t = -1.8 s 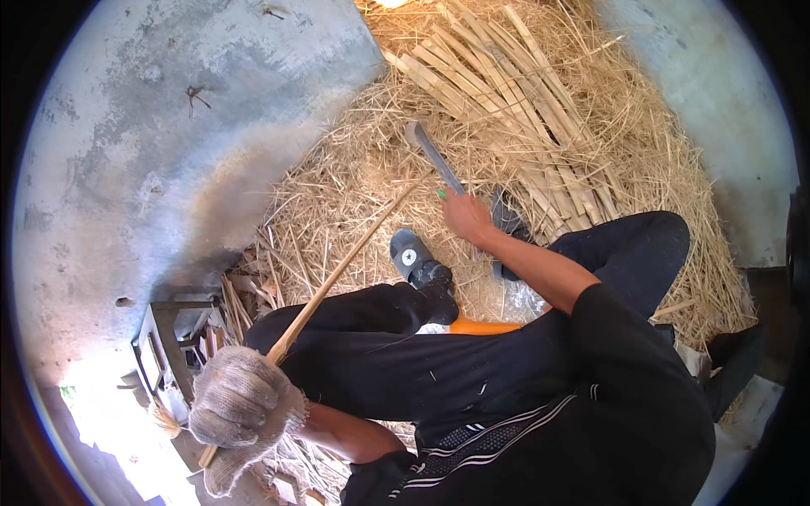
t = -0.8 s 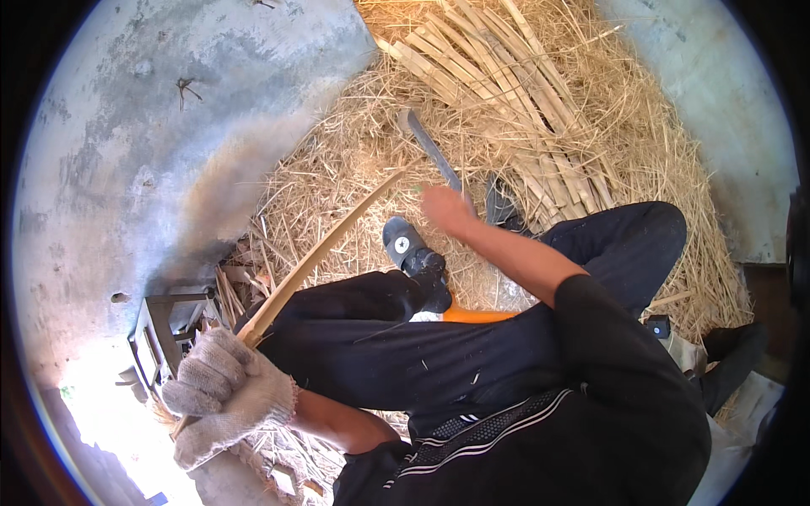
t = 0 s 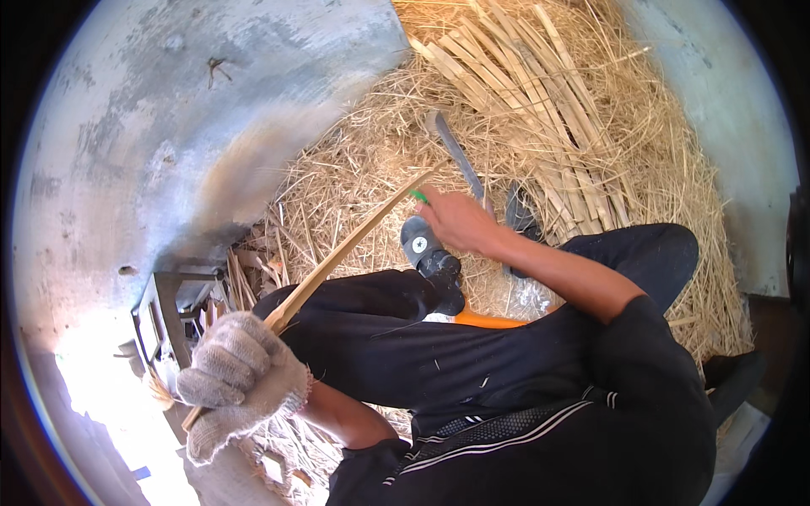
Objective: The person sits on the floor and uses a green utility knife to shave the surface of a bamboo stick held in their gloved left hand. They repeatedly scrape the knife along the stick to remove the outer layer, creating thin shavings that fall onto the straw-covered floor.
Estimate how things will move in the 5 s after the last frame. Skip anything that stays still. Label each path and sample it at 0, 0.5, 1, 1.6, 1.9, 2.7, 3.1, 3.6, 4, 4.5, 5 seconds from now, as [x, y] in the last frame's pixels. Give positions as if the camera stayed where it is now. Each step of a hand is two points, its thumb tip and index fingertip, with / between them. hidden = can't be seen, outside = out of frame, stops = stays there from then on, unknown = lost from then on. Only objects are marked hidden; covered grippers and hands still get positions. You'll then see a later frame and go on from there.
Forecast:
long bamboo stick: [337, 256] [360, 338] [400, 370] [419, 332] [396, 320] [353, 275] [322, 291] [309, 289] [322, 283] [358, 279] [348, 274]
green utility knife: [419, 196] [428, 282] [431, 320] [435, 251] [419, 242] [432, 214] [405, 226] [368, 261] [391, 231] [430, 211] [385, 239]
left hand: [210, 465]/[238, 395] [322, 495]/[329, 421] outside/[340, 494] [283, 504]/[336, 472] [217, 468]/[301, 466] [137, 383]/[221, 407] [145, 385]/[213, 411] [140, 380]/[207, 396] [140, 370]/[209, 379] [148, 363]/[226, 384] [150, 366]/[214, 383]
right hand: [422, 210]/[426, 200] [436, 306]/[441, 286] [426, 341]/[436, 320] [428, 272]/[439, 265] [411, 263]/[426, 254] [420, 228]/[431, 225] [400, 241]/[411, 235] [372, 269]/[384, 256] [383, 245]/[397, 240] [421, 218]/[435, 221] [393, 243]/[408, 241]

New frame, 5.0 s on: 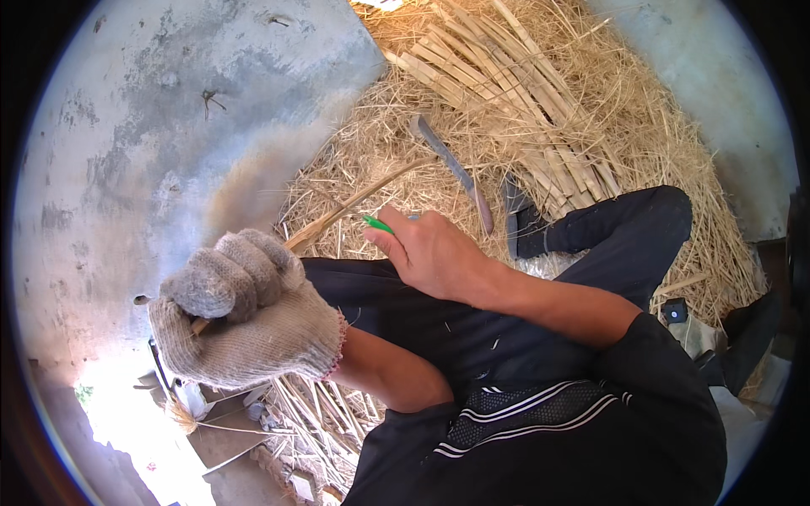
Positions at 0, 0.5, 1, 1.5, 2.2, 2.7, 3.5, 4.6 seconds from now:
long bamboo stick: [329, 218] [337, 221] [320, 222] [329, 216] [320, 233] [337, 228] [326, 230] [313, 231]
green utility knife: [376, 224] [430, 189] [391, 208] [418, 189] [398, 216] [400, 224] [377, 229] [385, 202]
left hand: [164, 304]/[219, 314] [170, 302]/[231, 317] [160, 309]/[224, 320] [163, 307]/[220, 315] [195, 325]/[261, 351] [201, 307]/[258, 333] [189, 305]/[242, 330] [163, 306]/[206, 323]
right hand: [382, 225]/[397, 225] [418, 195]/[431, 201] [394, 212]/[407, 215] [411, 203]/[422, 204] [400, 221]/[409, 217] [397, 240]/[408, 232] [381, 246]/[394, 238] [383, 215]/[391, 208]

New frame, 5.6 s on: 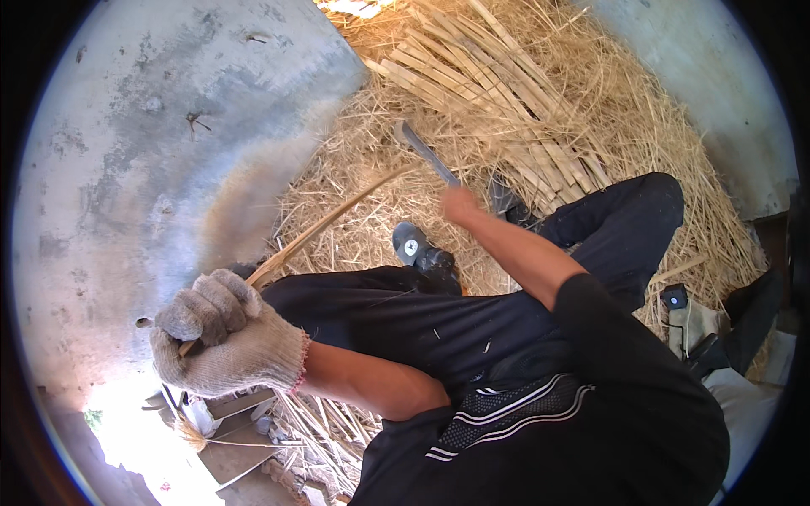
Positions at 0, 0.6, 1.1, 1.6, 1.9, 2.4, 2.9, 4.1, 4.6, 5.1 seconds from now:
long bamboo stick: [311, 231] [287, 249] [289, 255] [298, 257] [303, 257] [320, 247] [305, 258] [311, 251] [313, 259] [320, 247]
green utility knife: hidden [330, 257] [350, 229] [326, 265] [331, 261] [370, 220] [334, 246] [353, 215] [361, 213] [368, 210]
left hand: [152, 339]/[197, 356] [143, 381]/[194, 338] [145, 391]/[205, 340] [160, 386]/[208, 334] [155, 389]/[216, 335] [162, 384]/[211, 330] [144, 388]/[212, 349] [143, 391]/[219, 339] [140, 369]/[213, 330] [143, 360]/[227, 341]
right hand: [427, 205]/[432, 204] [338, 262]/[345, 247] [351, 239]/[358, 227] [337, 271]/[345, 253] [345, 265]/[353, 249] [366, 239]/[373, 228] [350, 249]/[358, 233] [360, 228]/[371, 222] [432, 215]/[437, 214] [370, 224]/[375, 213]

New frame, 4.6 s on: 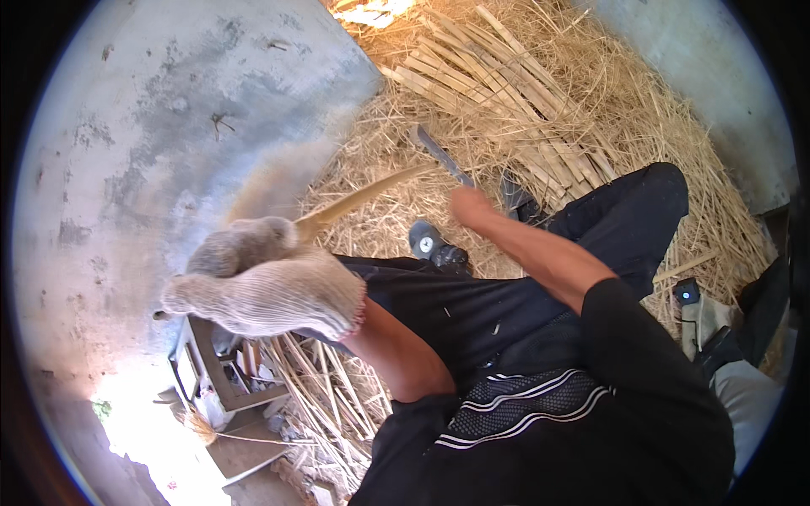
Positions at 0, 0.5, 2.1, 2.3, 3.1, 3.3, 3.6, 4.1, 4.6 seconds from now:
long bamboo stick: [337, 210] [344, 199] [304, 199] [305, 188] [305, 224] [312, 230] [305, 238] [290, 256] [290, 241]
green utility knife: [383, 196] [391, 193] [511, 177] [464, 150] [373, 230] [386, 225] [378, 224] [361, 239] [340, 258]
left hand: [162, 297]/[239, 265] [168, 282]/[251, 274] [121, 266]/[177, 267] [113, 257]/[179, 254] [122, 295]/[175, 333] [137, 299]/[187, 339] [131, 311]/[182, 336] [135, 328]/[181, 355] [122, 311]/[175, 343]
right hand: [453, 207]/[457, 207] [392, 206]/[397, 197] [509, 184]/[508, 182] [463, 165]/[465, 161] [393, 248]/[396, 234] [412, 244]/[407, 231] [394, 243]/[398, 233] [430, 227]/[423, 210] [358, 267]/[366, 256]

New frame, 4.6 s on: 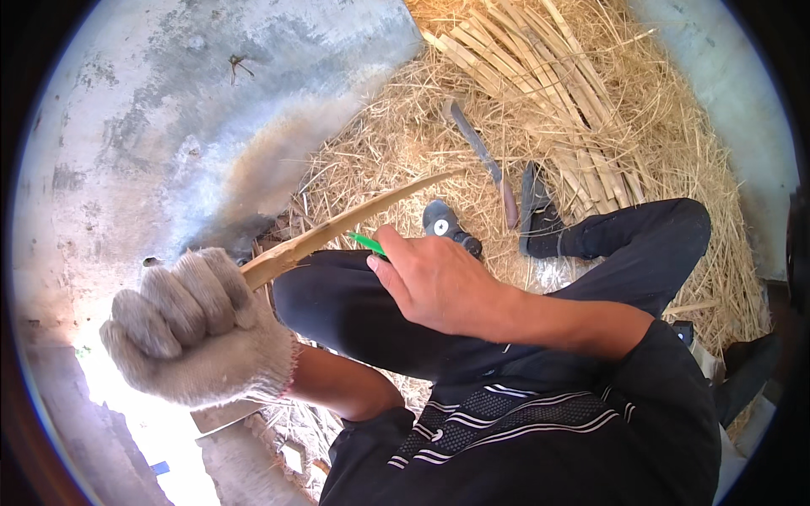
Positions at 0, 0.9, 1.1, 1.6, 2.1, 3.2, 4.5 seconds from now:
long bamboo stick: [321, 234] [345, 229] [357, 225] [337, 235] [369, 257] [362, 141] [293, 152]
green utility knife: [366, 242] [416, 202] [427, 196] [410, 195] [436, 203] [518, 245] [518, 245]
left hand: [102, 319]/[170, 357] [127, 325]/[189, 369] [132, 324]/[199, 369] [127, 299]/[178, 353] [147, 424]/[212, 343] [138, 132]/[149, 172] [113, 146]/[158, 163]
right hand: [385, 257]/[395, 244] [423, 221]/[433, 213] [438, 211]/[446, 204] [432, 205]/[430, 195] [438, 222]/[439, 210] [484, 219]/[495, 226] [541, 181]/[565, 192]

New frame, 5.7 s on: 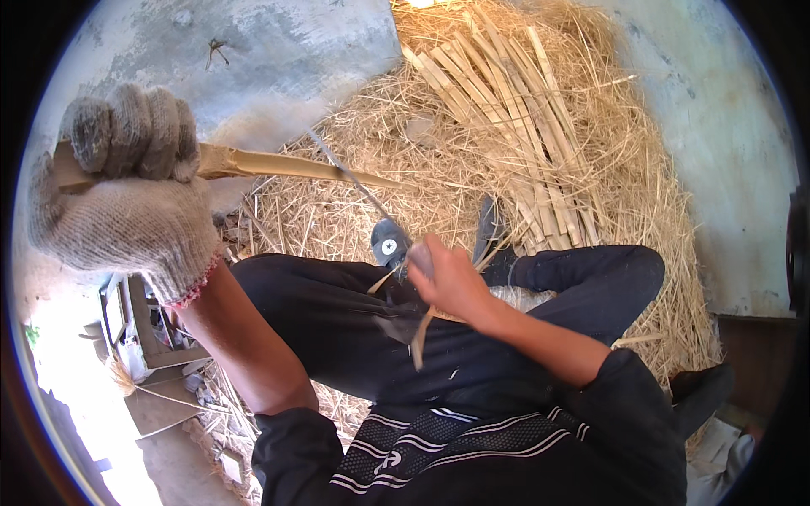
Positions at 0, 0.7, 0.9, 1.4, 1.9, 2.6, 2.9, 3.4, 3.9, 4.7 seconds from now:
long bamboo stick: [271, 164] [278, 171] [294, 165] [289, 167] [298, 162] [260, 177] [260, 174] [262, 161] [273, 209] [296, 259]
green utility knife: [468, 280] [468, 280] [468, 280] [468, 280] [468, 280] [468, 280] [454, 271] [444, 272] [345, 240] [368, 250]
machete with wooden handle: [377, 205] [372, 222] [373, 205] [403, 213] [441, 219] [475, 197] [479, 156] stops
left hand: [59, 148]/[95, 176] [38, 183]/[85, 195] [54, 182]/[97, 188] [61, 157]/[91, 179] [67, 146]/[94, 172] [72, 172]/[87, 209] [66, 185]/[89, 180] [66, 168]/[92, 201] [37, 275]/[111, 277] [67, 353]/[137, 354]
right hand: [412, 267]/[426, 252] [390, 276]/[403, 258] [390, 263]/[403, 246] [407, 258]/[409, 251] [446, 254]/[445, 248] [473, 209]/[484, 203] [458, 282]/[460, 276] [459, 284]/[459, 277] [353, 267]/[356, 243] [367, 253]/[376, 252]

